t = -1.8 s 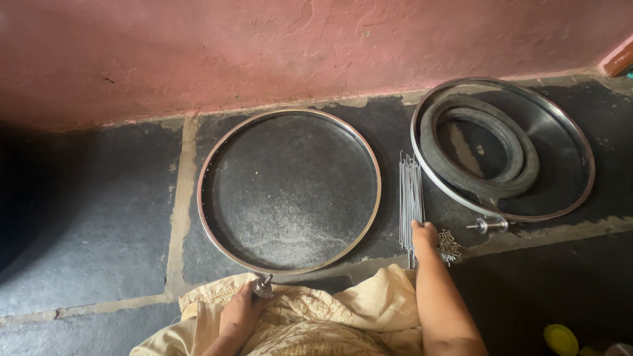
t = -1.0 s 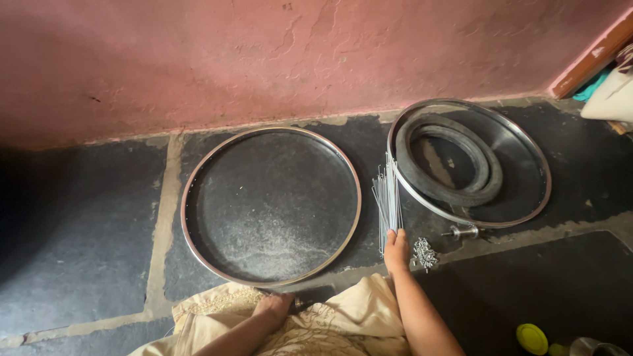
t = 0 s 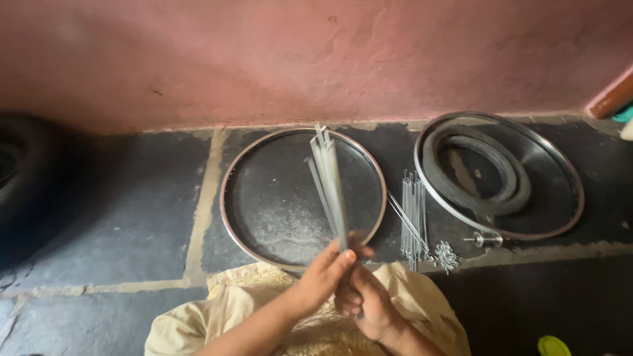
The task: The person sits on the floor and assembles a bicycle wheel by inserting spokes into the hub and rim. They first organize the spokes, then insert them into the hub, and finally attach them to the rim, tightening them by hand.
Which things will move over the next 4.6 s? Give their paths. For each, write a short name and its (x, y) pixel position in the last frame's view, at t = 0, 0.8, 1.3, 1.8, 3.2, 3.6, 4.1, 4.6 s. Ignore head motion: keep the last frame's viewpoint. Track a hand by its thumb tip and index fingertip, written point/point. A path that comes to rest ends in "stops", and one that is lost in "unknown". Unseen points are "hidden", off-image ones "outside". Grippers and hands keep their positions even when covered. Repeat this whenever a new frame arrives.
bundle of steel spokes: (333, 203) (351, 222) (345, 221) (345, 223) (353, 231) stops
left hand: (348, 255)/(358, 240) (342, 266)/(351, 264) (338, 265)/(345, 259) (339, 267)/(341, 256) (345, 274)/(346, 261) (346, 278)/(347, 264) (340, 269)/(346, 258) (343, 273)/(347, 261)
right hand: (362, 267)/(354, 287) (351, 220)/(354, 214) (365, 215)/(361, 218) (370, 217)/(380, 207) (431, 166)/(431, 165) (423, 161)/(429, 161) (443, 172)/(435, 189) (391, 205)/(396, 198)

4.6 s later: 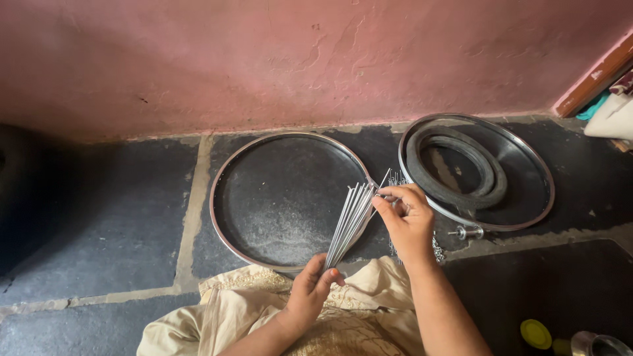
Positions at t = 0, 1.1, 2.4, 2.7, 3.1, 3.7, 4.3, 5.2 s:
bundle of steel spokes: (346, 229) (333, 224) (314, 246) (326, 240) (317, 241) (309, 217) (293, 247) (303, 257)
left hand: (335, 271)/(338, 259) (325, 263)/(332, 256) (317, 266)/(318, 242) (324, 259)/(332, 255) (325, 261)/(329, 253) (308, 240)/(312, 221) (284, 289)/(295, 262) (288, 299)/(300, 269)
right hand: (378, 202)/(382, 195) (389, 241)/(389, 232) (313, 305)/(309, 299) (306, 329)/(303, 326) (303, 323)/(301, 322) (297, 328)/(286, 316) (351, 201)/(352, 186) (372, 191)/(371, 186)

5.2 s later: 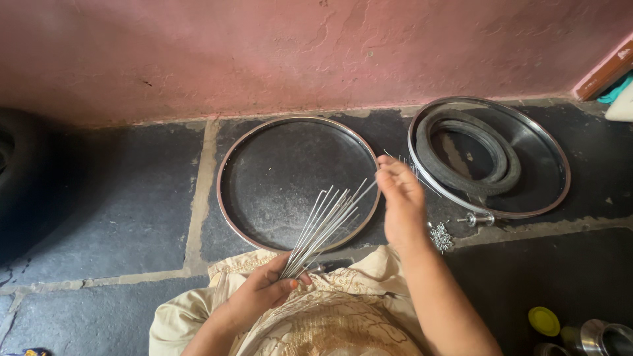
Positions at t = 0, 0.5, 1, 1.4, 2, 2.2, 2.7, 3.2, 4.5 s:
bundle of steel spokes: (311, 242) (297, 222) (310, 216) (327, 231) (310, 228) (299, 219) (318, 222) (319, 227) (321, 236)
left hand: (296, 283)/(307, 254) (291, 253)/(300, 234) (307, 256)/(312, 220) (313, 275)/(323, 240) (301, 264)/(312, 240) (295, 231)/(308, 225) (307, 258)/(319, 232) (309, 264)/(316, 229) (294, 269)/(316, 232)
right hand: (381, 177)/(379, 172) (386, 314)/(379, 313) (300, 306)/(292, 290) (357, 197)/(363, 191) (564, 205)/(551, 209) (328, 306)/(331, 300) (321, 237)/(321, 227) (482, 185)/(472, 182) (330, 234)/(325, 227)

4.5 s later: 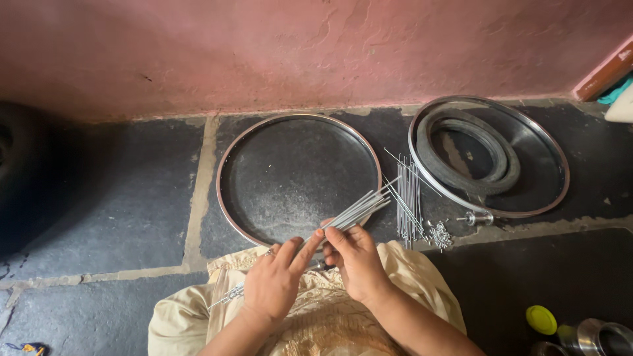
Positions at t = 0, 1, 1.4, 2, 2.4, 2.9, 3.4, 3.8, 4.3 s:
bundle of steel spokes: (321, 233) (317, 235) (329, 239) (330, 237) (295, 209) (307, 225) (326, 240) (331, 249) (288, 232)
left hand: (294, 267)/(317, 229) (301, 273)/(310, 261) (306, 280)/(316, 267) (304, 280)/(312, 265) (283, 230)/(295, 221) (298, 262)/(306, 239) (302, 286)/(312, 258) (303, 294)/(315, 264) (281, 263)/(290, 240)
right hand: (331, 232)/(326, 224) (364, 211)/(389, 186) (368, 203)/(374, 190) (480, 168)/(483, 164) (326, 313)/(328, 305) (310, 267)/(304, 261) (373, 197)/(374, 187) (382, 195)/(387, 186) (518, 215)/(527, 217)

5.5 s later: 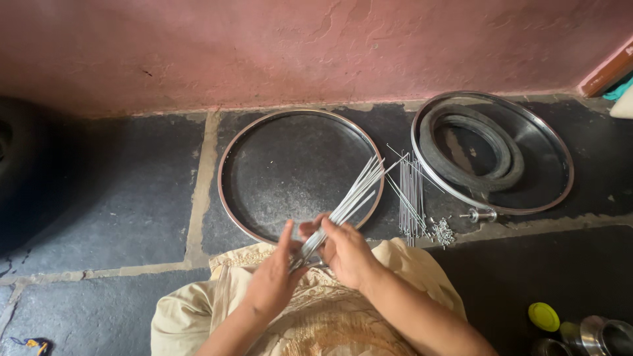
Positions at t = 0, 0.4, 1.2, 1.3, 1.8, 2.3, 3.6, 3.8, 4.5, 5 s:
bundle of steel spokes: (341, 213) (343, 190) (358, 187) (368, 196) (389, 195) (367, 212) (361, 209) stops
steel bicycle rim: (301, 179) (301, 179) (301, 179) (301, 179) (301, 179) (294, 176) (252, 175) stops
left hand: (306, 270)/(287, 222) (250, 290)/(238, 266) (253, 293)/(248, 272) (252, 292)/(247, 272) (248, 295)/(245, 277) (249, 297)/(246, 280) (248, 299)/(246, 284) (248, 299)/(246, 284) (275, 288)/(283, 281) (283, 294)/(297, 280)
right hand: (326, 221)/(315, 226) (332, 194)/(324, 194) (350, 187)/(350, 185) (359, 192)/(359, 193) (387, 202)/(388, 201) (357, 205)/(358, 209) (374, 205)/(374, 208) (368, 195)/(378, 190) (473, 237)/(497, 215) (466, 232)/(482, 211)

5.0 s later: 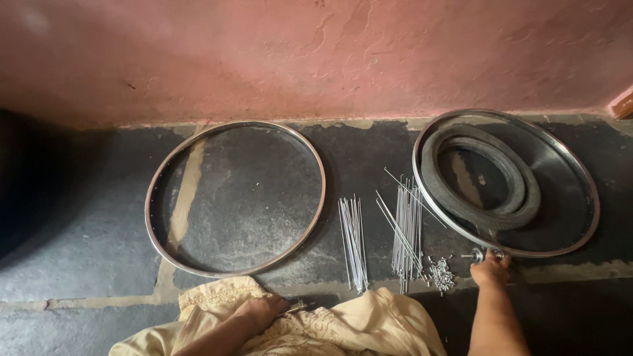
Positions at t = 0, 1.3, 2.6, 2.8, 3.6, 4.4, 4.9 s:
metal wheel hub: (295, 307) (274, 268) (281, 355) (288, 344) (255, 292) (255, 301) (255, 289)
bundle of steel spokes: (353, 243) (361, 241) outside outside outside outside outside
left hand: (269, 319)/(286, 305) (285, 266)/(290, 262) (324, 308)/(328, 298) (333, 309)/(334, 296) (294, 266)/(279, 252) (292, 270)/(281, 256) (287, 266)/(277, 250)
right hand: (472, 262)/(491, 241) (362, 245)/(367, 251) (320, 323)/(321, 313) (336, 305)/(339, 300) outside outside (357, 300)/(361, 304)

